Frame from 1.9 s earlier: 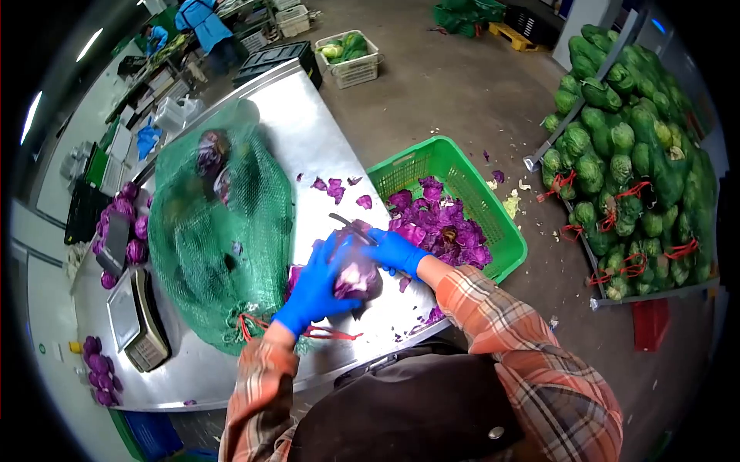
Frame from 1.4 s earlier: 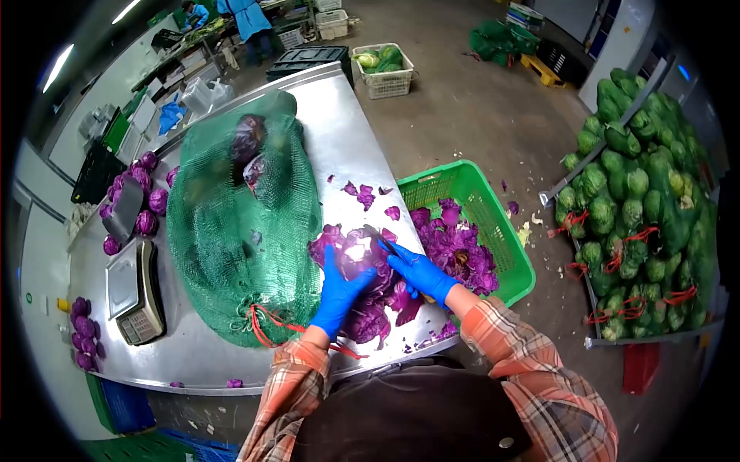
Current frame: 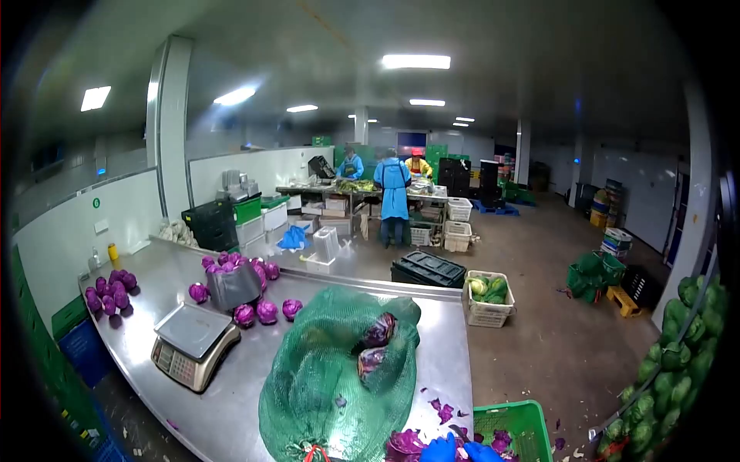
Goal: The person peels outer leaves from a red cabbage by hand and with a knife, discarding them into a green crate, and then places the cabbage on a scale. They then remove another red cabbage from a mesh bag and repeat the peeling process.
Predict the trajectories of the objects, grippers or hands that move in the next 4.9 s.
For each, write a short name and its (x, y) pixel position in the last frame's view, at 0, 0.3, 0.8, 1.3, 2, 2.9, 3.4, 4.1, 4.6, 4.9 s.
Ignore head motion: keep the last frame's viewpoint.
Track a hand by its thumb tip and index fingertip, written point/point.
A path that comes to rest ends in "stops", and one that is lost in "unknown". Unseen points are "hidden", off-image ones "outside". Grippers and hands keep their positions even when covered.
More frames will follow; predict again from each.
red cabbage: hidden (447, 455) outside outside outside outside outside stops
curved knife: hidden hidden (472, 441) outside outside outside outside outside outside outside
left hand: outside/(459, 455) outside/(460, 447) outside/(440, 445) outside/(439, 444) outside/(404, 438) outside/(412, 450) outside/(427, 451) outside/(428, 452) outside/(423, 446) outside/(427, 451)
right hand: (465, 447)/(463, 446) (471, 447)/(467, 447) (463, 448)/(469, 443) outside outside outside outside outside outside/(484, 452) outside

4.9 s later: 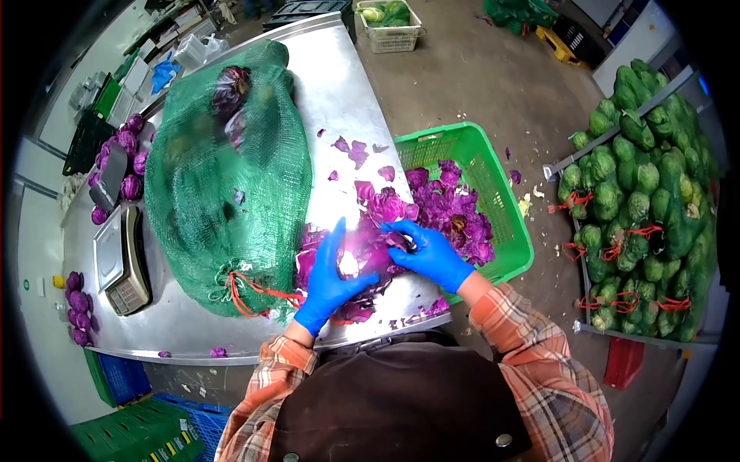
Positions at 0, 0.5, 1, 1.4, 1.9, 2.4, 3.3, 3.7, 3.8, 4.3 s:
red cabbage: (363, 254) (352, 288) (349, 285) (370, 298) (369, 270) (374, 266) (378, 283) (368, 282) (355, 296) (379, 265)
curved knife: (405, 240) (436, 226) (413, 236) (393, 246) (388, 239) (383, 233) (390, 245) (406, 232) (410, 232) hidden
left hand: (375, 278)/(341, 221) (355, 324)/(324, 264) (366, 311)/(327, 284) (380, 310)/(332, 286) (398, 288)/(332, 251) (405, 286)/(340, 244) (400, 301)/(342, 255) (384, 309)/(333, 268) (369, 319)/(332, 281) (390, 279)/(353, 234)
right hand: (392, 252)/(387, 227) (423, 248)/(418, 240) (360, 282)/(355, 250) (382, 266)/(376, 258) (390, 271)/(388, 233) (386, 272)/(385, 234) (380, 268)/(379, 246) (399, 246)/(400, 252) (402, 248)/(400, 246) (390, 251)/(389, 224)

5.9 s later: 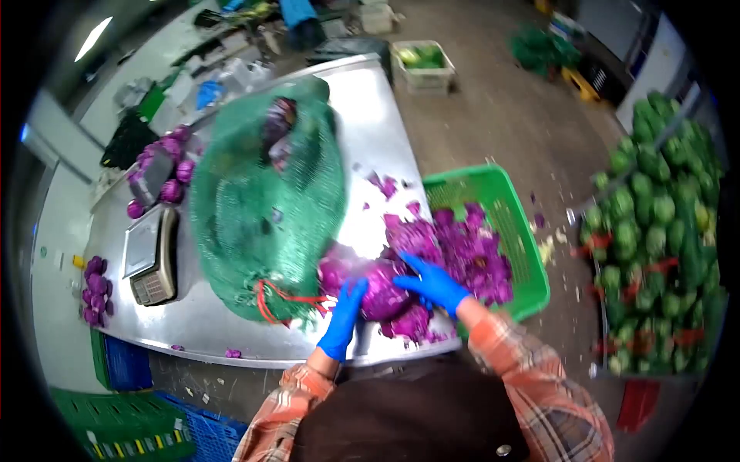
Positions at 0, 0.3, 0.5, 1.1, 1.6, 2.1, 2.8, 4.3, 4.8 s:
red cabbage: (380, 290) (377, 286) (375, 283) (378, 304) (347, 293) (347, 294) (352, 298) (381, 335) (367, 324)
curved knife: hidden hidden hidden (413, 270) (430, 249) hidden hidden (400, 298) (384, 297)
crumpled cabbage leaf: hidden hidden hidden hidden hidden hidden (385, 278) (401, 247) (401, 247)

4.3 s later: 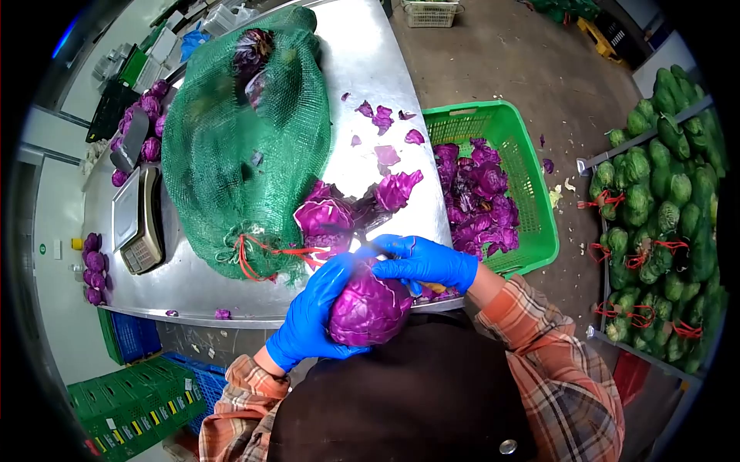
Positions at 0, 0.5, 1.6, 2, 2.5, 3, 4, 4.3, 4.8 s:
red cabbage: (369, 305) (357, 284) (356, 287) (360, 284) (356, 278) (350, 274) (340, 312) (329, 297) (326, 278)
curved knife: (393, 259) (377, 251) hidden hidden hidden (378, 243) (358, 281) (430, 222) (370, 219)
left hand: (366, 345)/(350, 264) (370, 298)/(327, 245) (363, 298)/(334, 258) (365, 294)/(336, 251) (345, 280)/(334, 251) (318, 266)/(336, 253) (311, 280)/(343, 266) (353, 294)/(346, 269) (331, 273)/(343, 249)
right hand: (373, 262)/(364, 250) (370, 265)/(369, 259) (372, 280)/(376, 273) (382, 296)/(382, 276) (391, 267)/(396, 235) (374, 268)/(367, 250) (369, 330)/(366, 302) (422, 275)/(417, 247) (357, 268)/(354, 242)

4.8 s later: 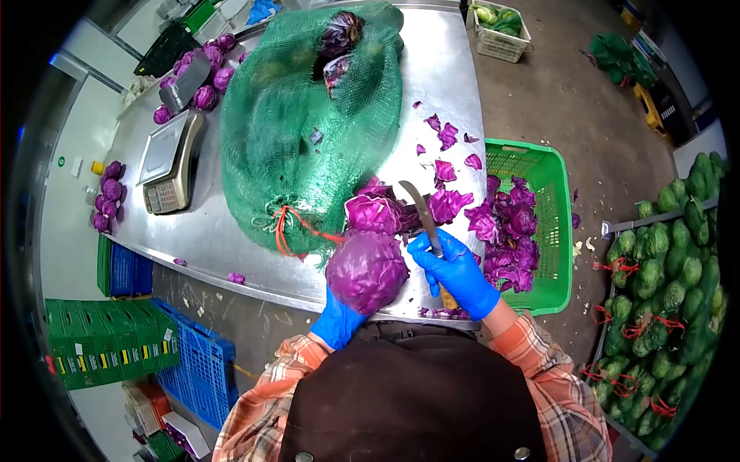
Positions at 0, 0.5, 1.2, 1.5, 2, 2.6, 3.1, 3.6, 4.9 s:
red cabbage: (367, 270) (367, 264) (378, 257) (378, 265) (410, 257) (401, 253) (367, 268) (357, 271) (434, 225)
curved knife: (429, 225) (477, 216) (451, 212) (422, 245) (520, 227) (443, 238) (426, 239) (425, 251) (473, 189)
large cabbage leaf: hidden hidden hidden hidden (480, 244) (467, 145) stops
left hand: (375, 267)/(388, 247) (332, 250)/(359, 237) (371, 258)/(355, 232) (378, 276)/(351, 232) (408, 275)/(394, 228) (412, 284)/(394, 220) (348, 263)/(384, 248) (388, 270)/(397, 245) (449, 257)/(417, 193)
right hand: (407, 267)/(406, 243) (448, 249)/(451, 225) (427, 247)/(439, 208) (412, 268)/(413, 262) (513, 229)/(507, 222) (427, 245)/(418, 228) (411, 259)/(403, 236) (411, 280)/(400, 247) (473, 200)/(469, 205)

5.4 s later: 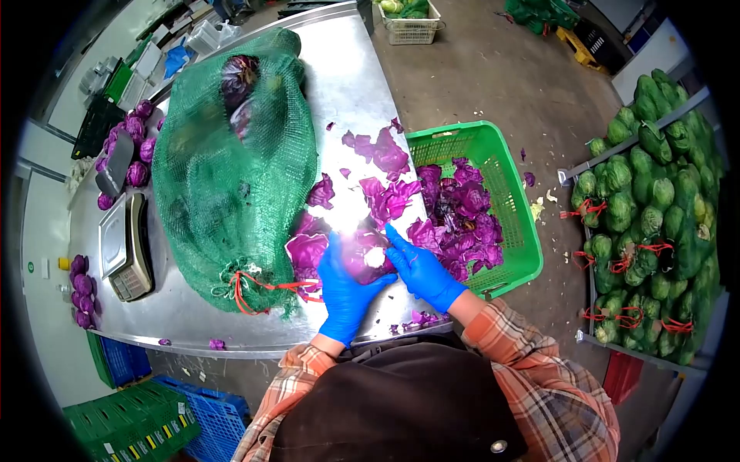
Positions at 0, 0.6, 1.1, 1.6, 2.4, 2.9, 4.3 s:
red cabbage: (365, 256) (370, 259) (371, 263) (368, 266) (356, 266) (353, 270) (348, 262)
curved knife: (408, 226) (411, 272) (415, 278) (400, 232) (383, 241) hidden hidden
left hand: (393, 279)/(332, 235) (393, 283)/(332, 236) (392, 286)/(332, 241) (389, 293)/(334, 241) (379, 285)/(328, 248) (375, 291)/(328, 251) (366, 274)/(336, 237)
right hand: (392, 249)/(393, 225) (426, 291)/(425, 289) (429, 289)/(432, 292) (387, 262)/(388, 234) (370, 267)/(374, 244) (390, 257)/(393, 231) (371, 263)/(372, 243)

